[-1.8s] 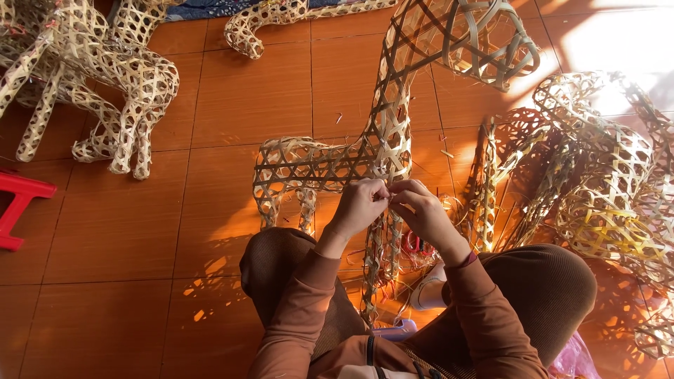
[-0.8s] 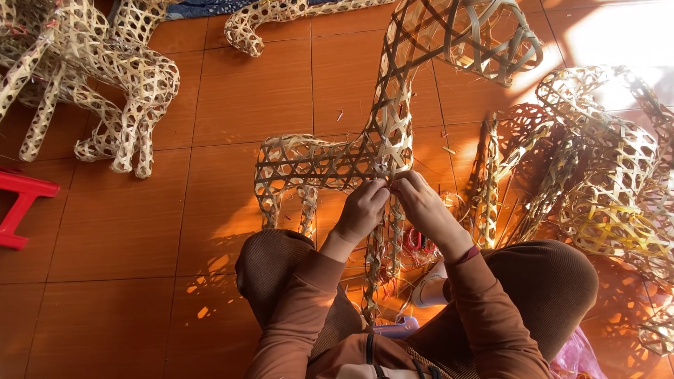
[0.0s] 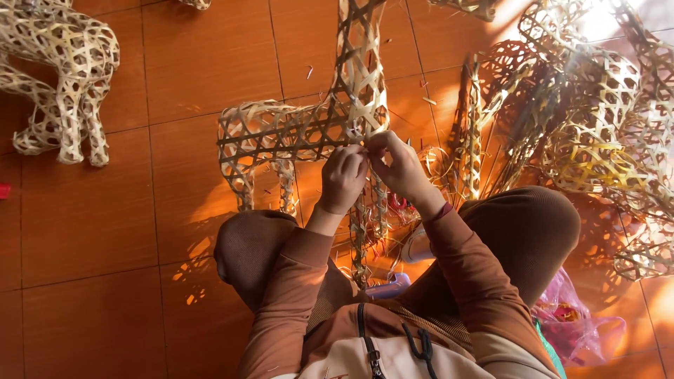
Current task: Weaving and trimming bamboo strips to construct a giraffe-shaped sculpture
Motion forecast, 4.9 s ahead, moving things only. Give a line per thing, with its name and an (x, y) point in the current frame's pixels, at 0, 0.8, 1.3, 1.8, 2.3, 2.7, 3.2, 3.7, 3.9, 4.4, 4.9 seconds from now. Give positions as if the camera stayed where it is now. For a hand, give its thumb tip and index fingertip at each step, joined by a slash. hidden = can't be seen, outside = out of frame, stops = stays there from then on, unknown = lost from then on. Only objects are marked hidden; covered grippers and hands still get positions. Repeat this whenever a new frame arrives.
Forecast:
left hand: (362, 151)/(362, 164) (359, 159)/(361, 165) (363, 156)/(361, 163) (364, 154)/(365, 166) (356, 163)/(355, 174) (365, 156)/(365, 163) (365, 162)/(367, 159) (363, 163)/(366, 164) (365, 163)/(363, 166) (359, 166)/(359, 174) (360, 154)/(364, 160)
right hand: (370, 153)/(366, 145) (373, 151)/(373, 153) (379, 149)/(380, 153) (377, 157)/(379, 162) (378, 158)/(380, 164) (376, 159)/(376, 162) (368, 167)/(369, 170) (374, 160)/(365, 156) (373, 158)/(367, 158) (366, 164)/(363, 156) (371, 159)/(358, 151)

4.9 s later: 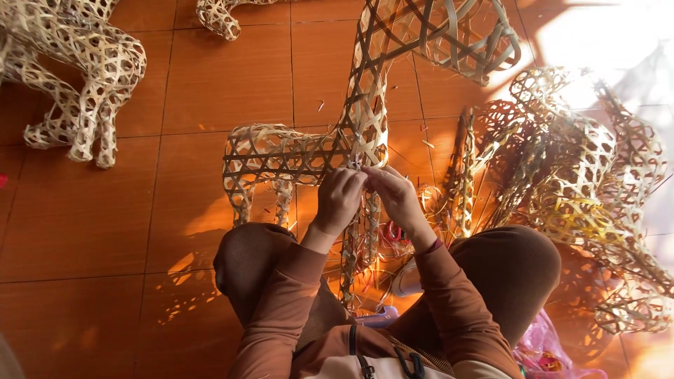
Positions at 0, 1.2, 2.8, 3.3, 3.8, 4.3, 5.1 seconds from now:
woven bamboo giraffe sculpture: (352, 137) (355, 132) (314, 127) (320, 124) (330, 120) (331, 118) (322, 108)
red-handled scissors: (396, 230) (396, 230) (402, 205) (365, 166) (368, 159) (368, 156) (394, 171)
left hand: (363, 173)/(366, 179) (356, 186)/(358, 196) (324, 164)/(334, 168) (326, 163)/(340, 175) (332, 165)/(350, 178) (335, 167)/(354, 167) (334, 163)/(338, 150)
right hand: (373, 178)/(361, 169) (385, 155)/(387, 159) (395, 208)/(394, 208) (374, 174)/(373, 153) (377, 155)/(374, 145) (379, 154)/(376, 142) (381, 180)/(385, 165)

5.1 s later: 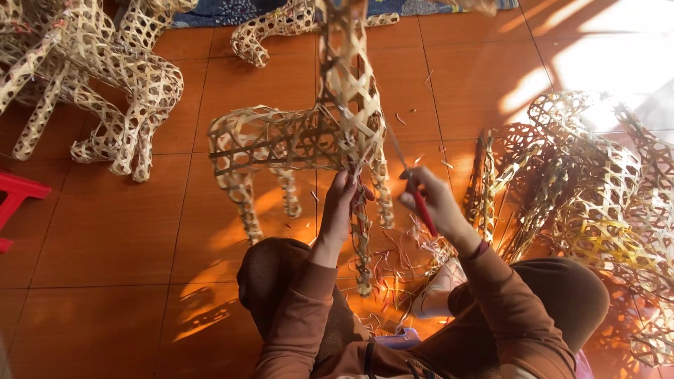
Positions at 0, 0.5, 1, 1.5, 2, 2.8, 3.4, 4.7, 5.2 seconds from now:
woven bamboo giraffe sculpture: (342, 126) (355, 133) (349, 136) (355, 138) (359, 137) (361, 139) (366, 138) (364, 141) (359, 134)
red-handled scissors: (411, 183) (404, 208) (415, 232) (418, 227) stops
left hand: (353, 177)/(356, 165) (368, 186)/(362, 171) (337, 181)/(332, 178) (343, 160)/(347, 167) (345, 155)/(354, 164) (347, 153)/(358, 158) (354, 157)/(363, 165) (351, 155)/(364, 162) (331, 149)/(344, 157)
right hand: (397, 194)/(402, 179) (397, 222)/(397, 209) (404, 242)/(411, 245) (368, 220)/(375, 206) (369, 225)/(372, 207) (373, 193)/(392, 178) (370, 182)/(372, 174) (371, 187)/(380, 176) (364, 190)/(370, 179)

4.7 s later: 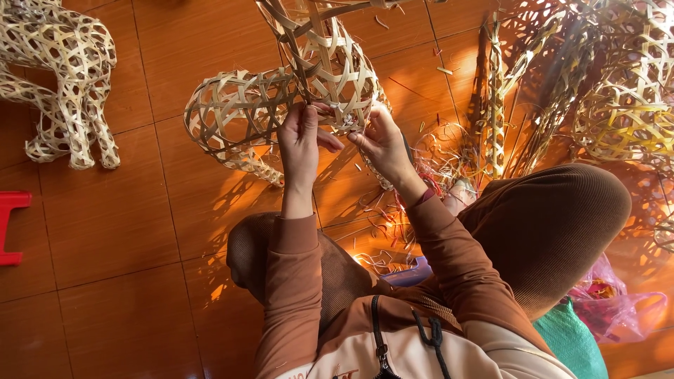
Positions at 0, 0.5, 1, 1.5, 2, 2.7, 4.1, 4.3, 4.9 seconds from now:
woven bamboo giraffe sculpture: (321, 82) (313, 75) (305, 77) (301, 89) (297, 88) (295, 91) stops
left hand: (307, 107)/(327, 110) (281, 104)/(302, 109) (269, 106)/(261, 96) (260, 113)/(260, 105) (286, 120)/(280, 110) (293, 120)/(293, 126) (289, 120)/(297, 130) (287, 119)/(297, 129) (286, 122)/(305, 127)
right hand: (345, 135)/(354, 119) (337, 142)/(342, 127) (324, 148)/(324, 138) (322, 157)/(319, 155) (320, 147)/(323, 136) (330, 153)/(327, 139) (333, 157)/(328, 142) (336, 154)/(332, 142) (333, 151)/(327, 138)

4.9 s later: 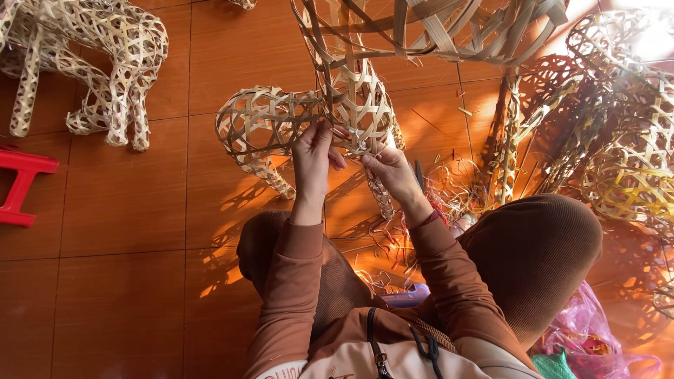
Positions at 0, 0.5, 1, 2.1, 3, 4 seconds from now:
woven bamboo giraffe sculpture: (341, 99) (344, 98) (344, 99) (345, 102) (348, 99) (323, 88)
left hand: (325, 122)/(340, 130) (335, 132)/(341, 135) (336, 131)/(337, 141) (367, 141)/(342, 132) (362, 134)/(361, 129) (307, 128)/(304, 156)

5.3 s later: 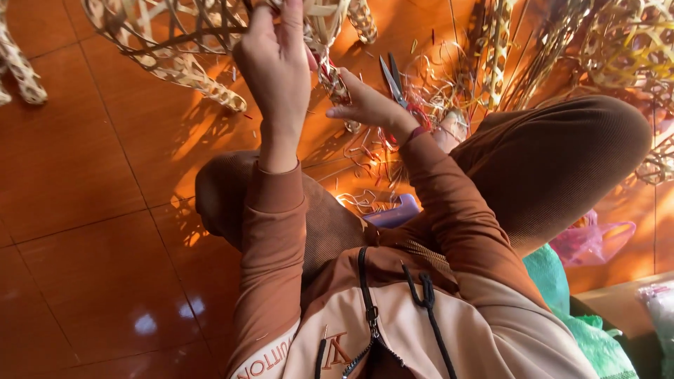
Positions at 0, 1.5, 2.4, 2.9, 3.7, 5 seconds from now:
woven bamboo giraffe sculpture: (295, 16) outside outside outside outside outside
left hand: (293, 2)/(306, 26) (288, 13)/(303, 48) (293, 24)/(304, 54) (295, 27)/(308, 64) (298, 28)/(298, 44) (284, 57)/(288, 53)
right hand: (329, 112)/(328, 78) (324, 73)/(322, 84) (391, 101)/(385, 77) (315, 97)/(301, 76) (345, 20)/(343, 20) (323, 20)/(315, 7)

